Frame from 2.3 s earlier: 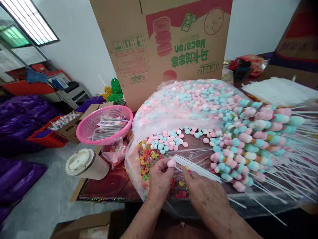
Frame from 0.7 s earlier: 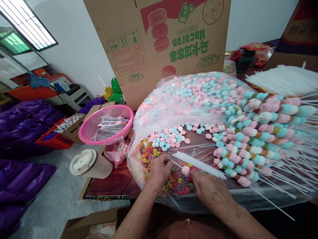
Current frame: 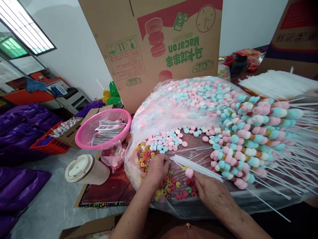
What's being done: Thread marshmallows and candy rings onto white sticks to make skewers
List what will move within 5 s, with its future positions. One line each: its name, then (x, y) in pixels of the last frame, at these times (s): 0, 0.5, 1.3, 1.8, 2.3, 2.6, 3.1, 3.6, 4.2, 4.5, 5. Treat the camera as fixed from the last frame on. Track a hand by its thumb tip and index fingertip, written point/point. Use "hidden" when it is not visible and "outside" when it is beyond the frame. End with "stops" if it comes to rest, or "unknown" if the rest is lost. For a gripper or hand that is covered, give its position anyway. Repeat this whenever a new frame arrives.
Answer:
white skewer stick with candy: (189, 173) (184, 172) (177, 150) (176, 152) (185, 169) (184, 171) (181, 171) (180, 172) (185, 178) stops
pair of pink marshmallows: (189, 173) (184, 172) (177, 150) (176, 152) (185, 169) (185, 171) (181, 171) (181, 173) (188, 181) (187, 183) (186, 182)
blue and white marshmallow pair: hidden hidden (172, 155) (171, 157) (168, 158) (170, 158) (175, 165) (174, 166) (180, 175) stops
left hand: (168, 162)/(170, 163) (176, 169)/(176, 166) (171, 153)/(170, 149) (175, 158)/(172, 151) (172, 158)/(169, 154) (172, 163)/(171, 155) (178, 173)/(179, 162) (172, 161)/(174, 161) (159, 173)/(163, 174) (165, 168)/(163, 166) (166, 173)/(168, 168)
right hand: (197, 178)/(193, 182) (194, 180)/(189, 182) (175, 154)/(173, 157) (179, 158)/(178, 166) (195, 178)/(191, 177) (198, 182)/(192, 180) (188, 174)/(185, 178) (188, 184)/(185, 190) (196, 185)/(196, 195) (197, 190)/(194, 197) (197, 192)/(191, 193)

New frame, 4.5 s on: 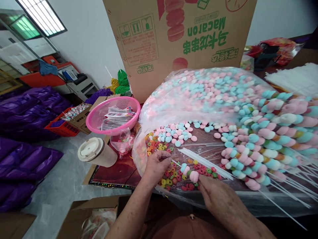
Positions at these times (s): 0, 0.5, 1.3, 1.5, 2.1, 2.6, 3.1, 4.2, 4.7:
white skewer stick with candy: (190, 173) (189, 173) (188, 171) (188, 171) (189, 164) (183, 130) (185, 138) (192, 165) (185, 162)
pair of pink marshmallows: (194, 177) (193, 175) (192, 174) (192, 173) (193, 168) (190, 156) (187, 143) (197, 169) (192, 169)
blue and white marshmallow pair: (185, 169) (185, 168) (183, 167) (183, 166) (185, 160) (184, 148) (183, 134) (189, 162) (184, 161)
blue and white marshmallow pair: hidden hidden hidden hidden hidden hidden (180, 148) (177, 152) (174, 153)
left hand: (173, 159)/(170, 157) (174, 164)/(176, 159) (173, 157)/(169, 155) (174, 158)/(171, 156) (177, 156)/(176, 153) (179, 146)/(181, 143) (182, 142)/(183, 143) (177, 157)/(176, 148) (171, 146)/(173, 144)
right hand: (204, 184)/(201, 190) (204, 186)/(197, 186) (199, 180)/(196, 186) (200, 180)/(196, 186) (200, 177)/(195, 179) (180, 132)/(181, 135) (182, 147)/(179, 144) (210, 180)/(201, 176) (201, 176)/(195, 179)

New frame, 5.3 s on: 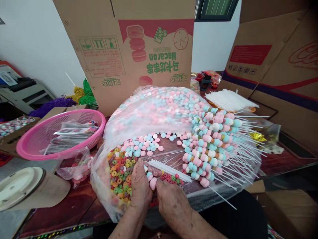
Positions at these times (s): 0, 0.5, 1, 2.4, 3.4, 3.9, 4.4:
white skewer stick with candy: hidden hidden hidden (148, 162) (151, 175) (155, 178) (158, 178)
pair of pink marshmallows: hidden hidden hidden (137, 170) (141, 172) (145, 172) (159, 179)
left hand: (143, 158)/(148, 166) (140, 160)/(141, 158) (144, 155)/(144, 154) (143, 169)/(142, 163) (143, 176)/(143, 168) (146, 178)/(148, 170) (135, 173)/(136, 172)
right hand: (161, 191)/(155, 191) (203, 161)/(200, 158) (170, 167)/(168, 167) (145, 168)/(139, 167) (163, 185)/(153, 178) (164, 185)/(159, 185) (165, 181)/(163, 186)

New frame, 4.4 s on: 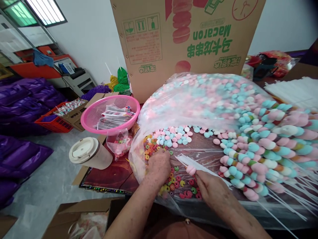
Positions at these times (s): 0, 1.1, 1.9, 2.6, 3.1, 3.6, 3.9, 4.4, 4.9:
white skewer stick with candy: (190, 170) (189, 169) (185, 168) (184, 138) (189, 145) (191, 167) (190, 167) (185, 169) (178, 167)
pair of pink marshmallows: (191, 171) (189, 169) (186, 168) (187, 156) (189, 144) (192, 168) (191, 167) (185, 170) (179, 169)
pair of blue marshmallows: hidden hidden hidden hidden (181, 154) (171, 152) (173, 154) (176, 158) (173, 160)
left hand: (165, 159)/(166, 159) (167, 155)/(169, 155) (175, 154)/(174, 157) (172, 143)/(172, 142) (186, 162)/(184, 153) (175, 154)/(173, 150) (174, 158)/(174, 150) (172, 163)/(176, 152) (170, 152)/(173, 152)
right hand: (199, 175)/(194, 178) (197, 176)/(191, 180) (194, 177)/(187, 180) (185, 145)/(182, 145) (185, 154)/(185, 159) (200, 175)/(194, 178) (203, 180)/(195, 179) (197, 182)/(188, 180) (186, 176)/(179, 181)

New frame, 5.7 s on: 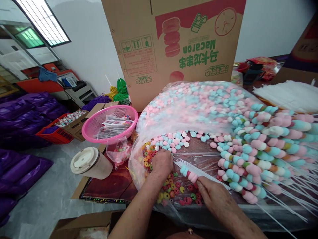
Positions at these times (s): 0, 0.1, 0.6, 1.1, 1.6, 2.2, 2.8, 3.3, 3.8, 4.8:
white skewer stick with candy: (189, 175) (190, 175) (189, 175) (190, 172) (190, 170) (186, 172) (185, 172) (181, 170) (169, 146) (187, 150)
pair of pink marshmallows: (193, 177) (194, 178) (193, 178) (194, 176) (194, 173) (190, 175) (189, 175) (185, 173) (170, 147) (189, 155)
pair of blue marshmallows: (184, 171) (185, 171) (183, 171) (185, 168) (185, 166) (181, 168) (180, 168) (177, 168) (179, 161) (185, 145)
left hand: (170, 158)/(172, 160) (172, 158)/(173, 161) (171, 161)/(170, 157) (166, 156)/(167, 158) (168, 158)/(169, 160) (175, 158)/(175, 160) (171, 158)/(171, 159) (176, 162)/(172, 161) (167, 159)/(170, 159) (178, 157)/(177, 156)
right hand: (200, 181)/(197, 189) (199, 181)/(196, 188) (200, 184)/(196, 190) (198, 180)/(197, 190) (198, 178)/(193, 183) (196, 180)/(193, 188) (195, 181)/(192, 189) (190, 177)/(186, 182) (170, 150)/(170, 150) (184, 161)/(182, 160)

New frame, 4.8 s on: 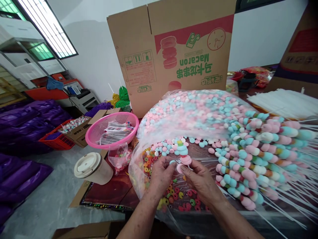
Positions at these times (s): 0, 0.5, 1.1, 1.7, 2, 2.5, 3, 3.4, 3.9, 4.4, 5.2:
white skewer stick with candy: (184, 155) (181, 155) (183, 178) (172, 181) (173, 179) (178, 175) hidden hidden hidden hidden hidden
pair of pink marshmallows: (186, 160) (183, 160) (190, 183) (178, 187) (177, 185) (184, 180) hidden hidden hidden hidden hidden
pair of blue marshmallows: (182, 150) (179, 150) (179, 176) (169, 179) (170, 176) (176, 173) hidden hidden hidden hidden hidden
pink and blue marshmallow pair: (175, 165) (175, 168) (168, 167) (162, 170) (166, 166) (171, 167) hidden hidden hidden hidden hidden
left hand: (176, 162)/(175, 161) (181, 170)/(180, 164) (169, 171)/(170, 162) (162, 161)/(163, 164) (164, 159)/(167, 163) (170, 157)/(171, 158) (174, 166)/(175, 165) (178, 171)/(180, 169) (199, 196)/(198, 190) (177, 150)/(179, 149) (181, 172)/(184, 163)
right hand: (181, 166)/(180, 165) (184, 167)/(182, 175) (202, 194)/(195, 193) (186, 193)/(184, 205) (183, 197)/(175, 197) (199, 192)/(189, 187) (259, 184)/(253, 170) (291, 193)/(280, 180) (201, 170)/(196, 171) (190, 149)/(188, 150) (182, 163)/(181, 164)

